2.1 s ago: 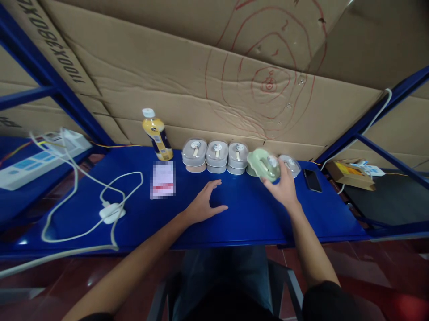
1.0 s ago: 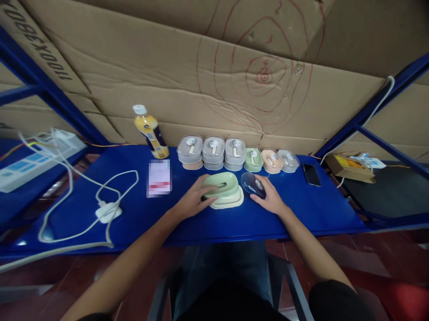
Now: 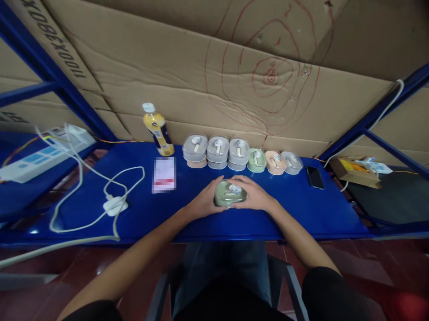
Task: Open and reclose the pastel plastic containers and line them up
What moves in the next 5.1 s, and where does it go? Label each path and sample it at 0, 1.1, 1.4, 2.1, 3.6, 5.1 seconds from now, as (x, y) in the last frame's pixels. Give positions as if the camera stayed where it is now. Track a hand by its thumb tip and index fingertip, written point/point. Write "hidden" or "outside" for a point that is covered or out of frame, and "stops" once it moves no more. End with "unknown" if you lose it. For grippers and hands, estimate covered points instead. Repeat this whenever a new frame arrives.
green plastic container with clear lid: (230, 193) (229, 196) (247, 189) (293, 155) stops
green plastic container with clear lid: (257, 160) (257, 160) (257, 160) (257, 160) (224, 193) (224, 198)
left hand: (227, 208)/(223, 177) (225, 210)/(226, 179) (226, 207)/(226, 180) (225, 204)/(226, 183) (222, 209)/(225, 186) (224, 212)/(220, 178)
right hand: (230, 208)/(225, 182) (229, 215)/(226, 184) (250, 202)/(254, 178) (287, 156)/(304, 148) (236, 200)/(238, 177) (221, 213)/(218, 185)

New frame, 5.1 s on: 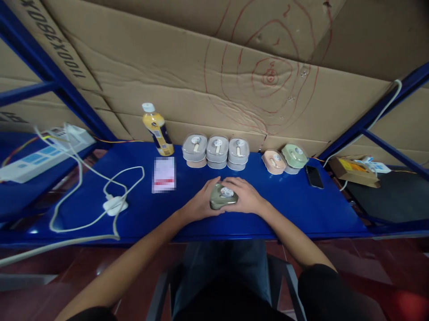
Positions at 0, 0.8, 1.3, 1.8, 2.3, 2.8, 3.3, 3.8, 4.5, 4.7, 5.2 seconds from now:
green plastic container with clear lid: (224, 197) (234, 202) (257, 171) (256, 161) stops
gray plastic container with clear lid: (239, 149) (239, 149) (239, 149) (237, 150) (233, 180) (226, 195) (229, 193) (209, 179) (229, 194) (228, 194) (233, 197)
left hand: (224, 211)/(220, 177) (222, 210)/(223, 181) (221, 204)/(224, 184) (221, 204)/(224, 185) (218, 200)/(216, 175) (224, 209)/(220, 178) (225, 208)/(230, 190) (208, 189)/(207, 179) (228, 210)/(223, 178) stops
right hand: (221, 212)/(218, 184) (236, 220)/(238, 192) (257, 184)/(274, 172) (233, 167)/(238, 144) (246, 192)/(245, 176) (230, 215)/(229, 182) (245, 188)/(248, 172) (248, 187)/(254, 172) (227, 210)/(225, 182) (225, 209)/(224, 182) (236, 213)/(232, 187)

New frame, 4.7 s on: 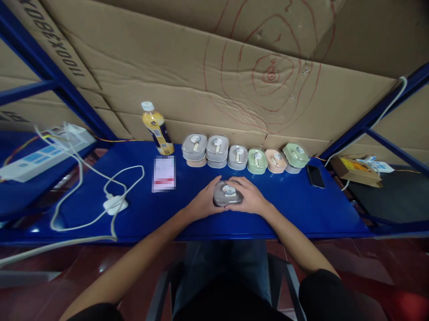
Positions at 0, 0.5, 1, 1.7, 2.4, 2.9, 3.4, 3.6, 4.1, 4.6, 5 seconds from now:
gray plastic container with clear lid: (228, 193) (233, 196) (277, 152) stops
gray plastic container with clear lid: (237, 157) (237, 157) (237, 157) (236, 159) (224, 193) (221, 180) (227, 189) (227, 191) (225, 191) (236, 185) (239, 157)
left hand: (227, 209)/(222, 177) (225, 209)/(222, 179) (223, 201)/(222, 181) (222, 199)/(220, 178) (223, 208)/(219, 176) (217, 192)/(217, 184) (223, 203)/(219, 176) (225, 207)/(219, 176) (222, 204)/(219, 176) (218, 193)/(217, 177) (220, 195)/(226, 184)
right hand: (226, 209)/(224, 182) (236, 213)/(232, 187) (271, 157)/(283, 146) (229, 176)/(233, 159) (226, 206)/(224, 180) (247, 186)/(252, 169) (240, 200)/(241, 173) (229, 210)/(224, 181) (226, 208)/(225, 181) (237, 205)/(246, 208) (227, 206)/(227, 196)

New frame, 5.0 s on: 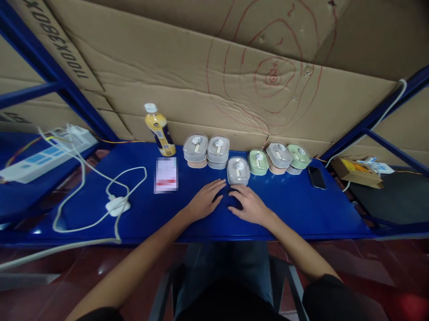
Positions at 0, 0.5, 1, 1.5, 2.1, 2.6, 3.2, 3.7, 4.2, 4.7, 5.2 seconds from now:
gray plastic container with clear lid: (219, 148) (218, 149) (220, 152) (225, 164) (230, 190) (230, 195) (220, 180) (234, 194) (231, 196) stops
left hand: (223, 196)/(228, 185) (222, 197)/(225, 188) (220, 194)/(223, 187) (197, 172)/(215, 173) (226, 203)/(224, 175) (223, 208)/(230, 189) (217, 191)/(218, 182) (228, 210)/(227, 179) (226, 213)/(225, 178) stops
right hand: (230, 207)/(229, 197) (222, 171)/(222, 148) (225, 165)/(218, 154) (241, 171)/(244, 151) (234, 208)/(232, 177) (246, 192)/(246, 174) (251, 186)/(252, 170) (240, 206)/(238, 177) (230, 212)/(228, 182) stops

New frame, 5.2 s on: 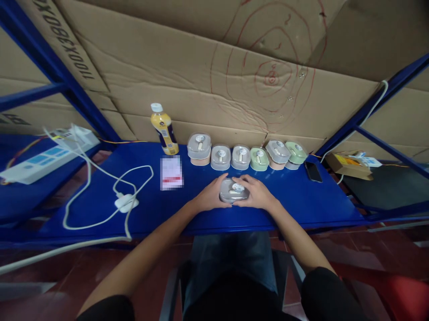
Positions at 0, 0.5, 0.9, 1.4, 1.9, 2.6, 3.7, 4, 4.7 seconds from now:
gray plastic container with clear lid: (234, 191) (260, 165) (259, 150) stops
gray plastic container with clear lid: (221, 158) (221, 158) (221, 158) (218, 157) (227, 184) (232, 189) (231, 191) (230, 191) (240, 155)
left hand: (231, 207)/(228, 174) (231, 200)/(233, 180) (229, 198)/(231, 181) (225, 191)/(227, 183) (226, 195)/(222, 168) (226, 201)/(232, 191) (226, 208)/(228, 174) (226, 208)/(228, 175) (222, 186)/(220, 168)
right hand: (233, 205)/(232, 178) (256, 177)/(268, 158) (252, 151)/(268, 146) (214, 171)/(218, 153) (222, 195)/(232, 175) (255, 194)/(264, 176) (230, 210)/(228, 181) (229, 209)/(226, 182) (235, 167)/(247, 149)

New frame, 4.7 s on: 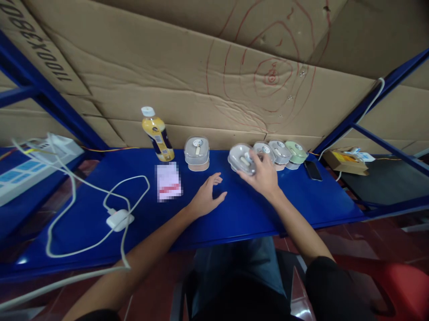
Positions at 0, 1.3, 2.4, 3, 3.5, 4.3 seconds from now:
gray plastic container with clear lid: (196, 149) (200, 154) (236, 193) (219, 178) (239, 195) (236, 188)
left hand: (225, 193)/(222, 173) (208, 179)/(204, 191) (234, 211)/(230, 181) (222, 188)/(220, 181) (235, 209)/(234, 182) (220, 191)/(219, 171)
right hand: (237, 172)/(249, 152) (210, 165)/(202, 151) (240, 203)/(244, 177) (259, 194)/(267, 177) (252, 202)/(258, 177) (237, 207)/(242, 182)

